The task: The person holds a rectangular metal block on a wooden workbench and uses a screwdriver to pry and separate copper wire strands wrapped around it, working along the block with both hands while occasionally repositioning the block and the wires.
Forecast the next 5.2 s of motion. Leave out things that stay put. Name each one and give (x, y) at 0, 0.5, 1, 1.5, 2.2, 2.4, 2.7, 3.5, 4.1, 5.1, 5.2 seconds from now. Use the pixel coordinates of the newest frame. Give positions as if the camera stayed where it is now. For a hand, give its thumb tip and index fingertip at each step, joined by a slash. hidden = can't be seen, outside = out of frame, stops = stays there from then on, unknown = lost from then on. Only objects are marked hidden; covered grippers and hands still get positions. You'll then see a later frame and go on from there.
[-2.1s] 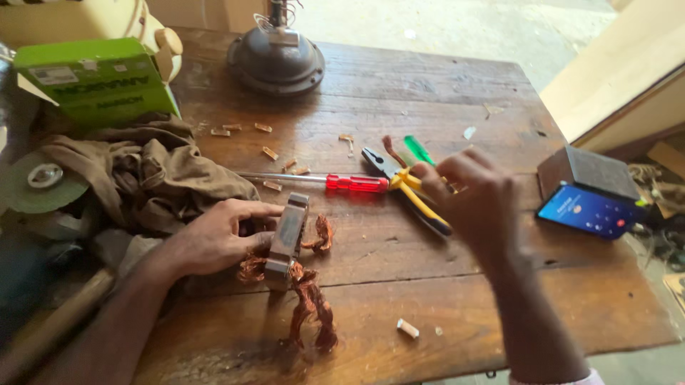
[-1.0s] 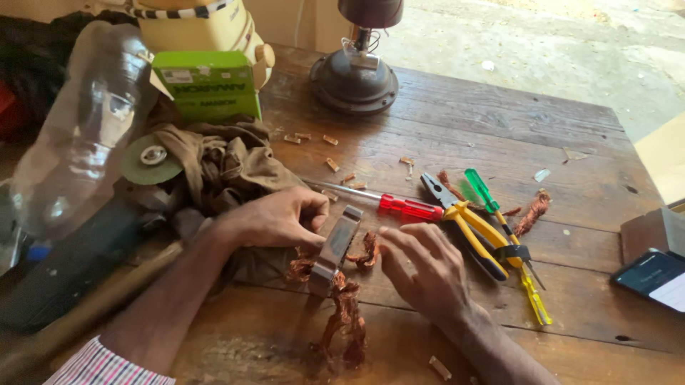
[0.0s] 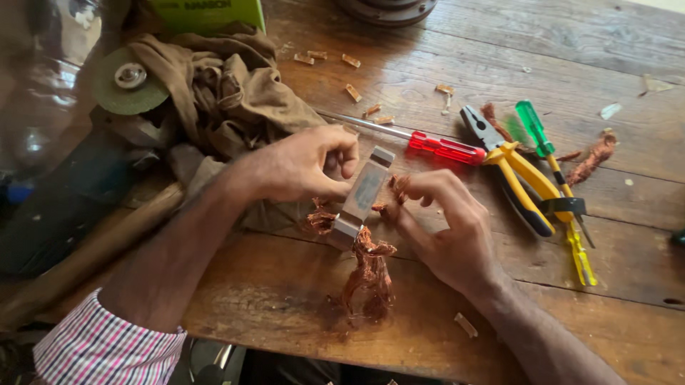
left hand: (352, 195)/(343, 176) (372, 216)/(390, 200) (374, 212)/(394, 196) (368, 213)/(382, 196) (377, 211)/(391, 197) (371, 209)/(385, 196) (374, 207)/(388, 195) (361, 223)/(369, 215) (355, 199)/(359, 191) (347, 193)/(339, 187) (346, 194)/(340, 186)
right hand: (395, 211)/(410, 185) (395, 214)/(401, 198) (399, 216)/(402, 208) (402, 216)/(410, 211) (399, 212)/(401, 205) (403, 215)/(396, 204) (402, 213)/(402, 199) (394, 205)/(397, 205) (385, 217)/(394, 210) (417, 197)/(398, 186) (415, 199)/(399, 186)

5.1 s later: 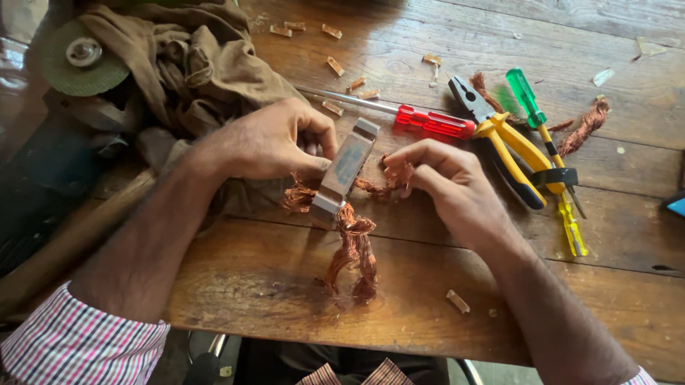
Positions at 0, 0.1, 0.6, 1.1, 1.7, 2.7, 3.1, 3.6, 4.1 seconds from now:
metal stator block with copper windings: (346, 169) (347, 169) (349, 170) (349, 170) (346, 169) (345, 169) (338, 165) (326, 169) (339, 169)
left hand: (334, 173)/(325, 167) (333, 174)/(326, 167) (338, 178)/(326, 167) (336, 173)/(324, 168) (347, 190)/(356, 174) (354, 186)/(354, 180) (348, 171)/(355, 172) (332, 190)/(342, 187) (346, 192)/(360, 181)
right hand: (406, 174)/(387, 164) (405, 176)/(387, 164) (371, 194)/(369, 181) (368, 200)/(371, 181) (370, 189)/(368, 176) (368, 187)/(364, 178) (366, 196)/(356, 159) (353, 199)/(353, 169) (363, 188)/(363, 162)

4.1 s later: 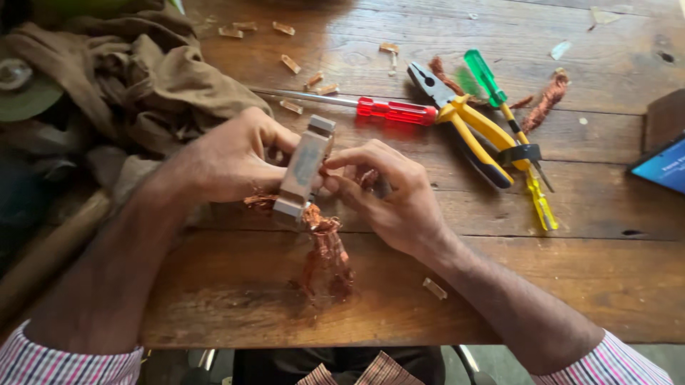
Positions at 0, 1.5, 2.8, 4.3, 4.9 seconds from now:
left hand: (314, 191)/(329, 179) (319, 187)/(322, 185) (320, 189)/(334, 177) (309, 189)/(291, 182) (313, 184)/(322, 170)
right hand: (332, 185)/(328, 159) (350, 182)/(350, 180) (344, 184)/(343, 183) (335, 190)/(337, 180) (343, 189)/(345, 176)

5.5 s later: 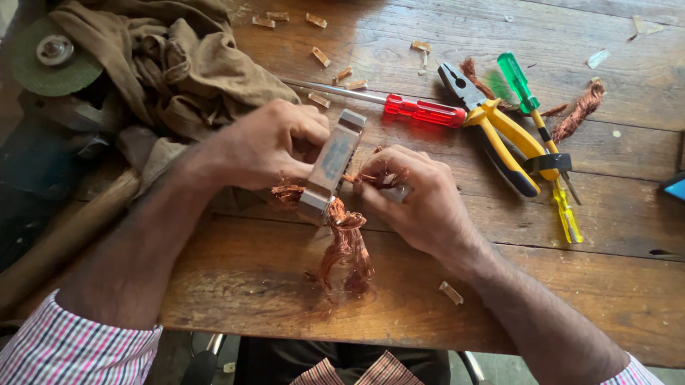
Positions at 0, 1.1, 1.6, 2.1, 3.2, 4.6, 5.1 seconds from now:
metal stator block with copper windings: (333, 163) (330, 161) (331, 163) (334, 171) (319, 169) (342, 165) (341, 166)
green-handled screwdriver: (533, 110) (533, 110) (533, 110) (533, 110) (533, 110) (562, 146) (456, 192)
left hand: (333, 182)/(345, 162) (319, 169)/(306, 158) (319, 171)/(343, 123) (319, 175)/(346, 138) (315, 170)/(341, 137) (339, 176)/(363, 145) (334, 175)/(364, 144)
right hand: (361, 188)/(365, 176) (351, 187)/(355, 175) (349, 185)/(351, 169) (350, 181)/(358, 133) (365, 205)/(369, 114) (530, 134)/(530, 113) (412, 182)/(453, 164)

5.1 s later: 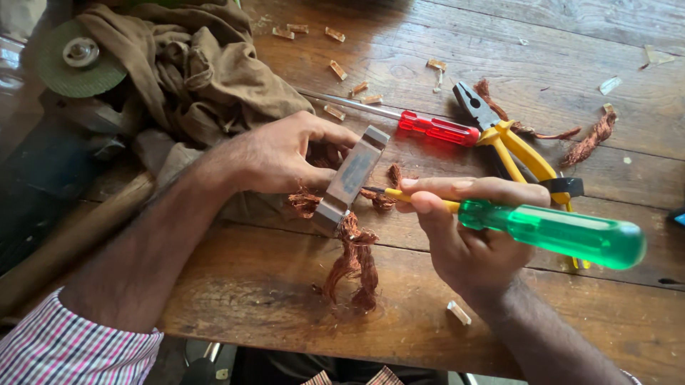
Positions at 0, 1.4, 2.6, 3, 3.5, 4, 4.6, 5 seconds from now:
green-handled screwdriver: (471, 213) (454, 245) (441, 241) (462, 232) (472, 247) (527, 238) (459, 159) (399, 152)
left hand: (344, 187)/(376, 158) (335, 186)/(368, 157) (336, 183)/(368, 153) (336, 185)/(368, 154) (335, 185)/(366, 153) (337, 182)/(367, 153) (366, 198)/(360, 166) (346, 185)/(374, 154)
right hand: (425, 199)/(467, 184) (414, 218)/(418, 211) (395, 213)/(416, 233) (417, 209)/(446, 205) (430, 222)/(463, 220) (504, 220)/(522, 208) (440, 181)/(503, 116) (377, 192)/(380, 151)

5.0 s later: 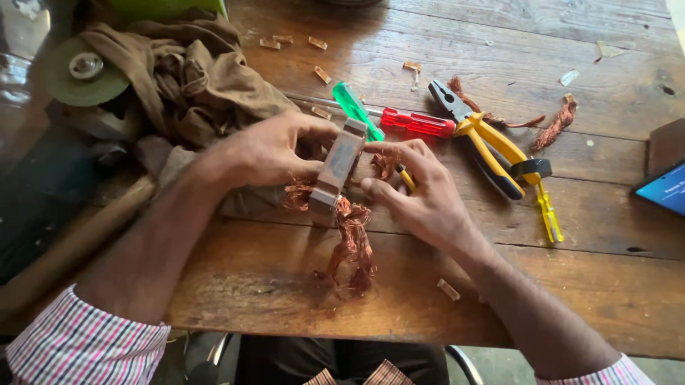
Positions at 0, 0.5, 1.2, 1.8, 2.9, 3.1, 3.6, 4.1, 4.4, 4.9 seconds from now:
metal stator block with copper windings: (338, 169) (338, 179) (341, 178) (342, 176) (337, 172) (337, 172) (327, 181) (337, 170) (340, 170) (332, 170)
green-handled screwdriver: (383, 145) (368, 142) (401, 127) (384, 142) (369, 149) (369, 150) (366, 152) (367, 147) stops
left hand: (336, 180)/(361, 150) (326, 189)/(351, 159) (355, 194)/(355, 158) (340, 191)/(352, 181) (323, 182)/(317, 181) (327, 179)/(322, 177) (318, 180)/(315, 178) (315, 176)/(317, 174) (317, 178)/(312, 173) (321, 174)/(317, 173)
right hand: (366, 186)/(366, 148) (355, 190)/(367, 162) (401, 163)/(402, 109) (377, 197)/(382, 183) (364, 197)/(373, 185) (363, 197)/(371, 183) (352, 198)/(358, 188) (354, 189)/(359, 179) (355, 189)/(362, 183) (358, 192)/(357, 179)

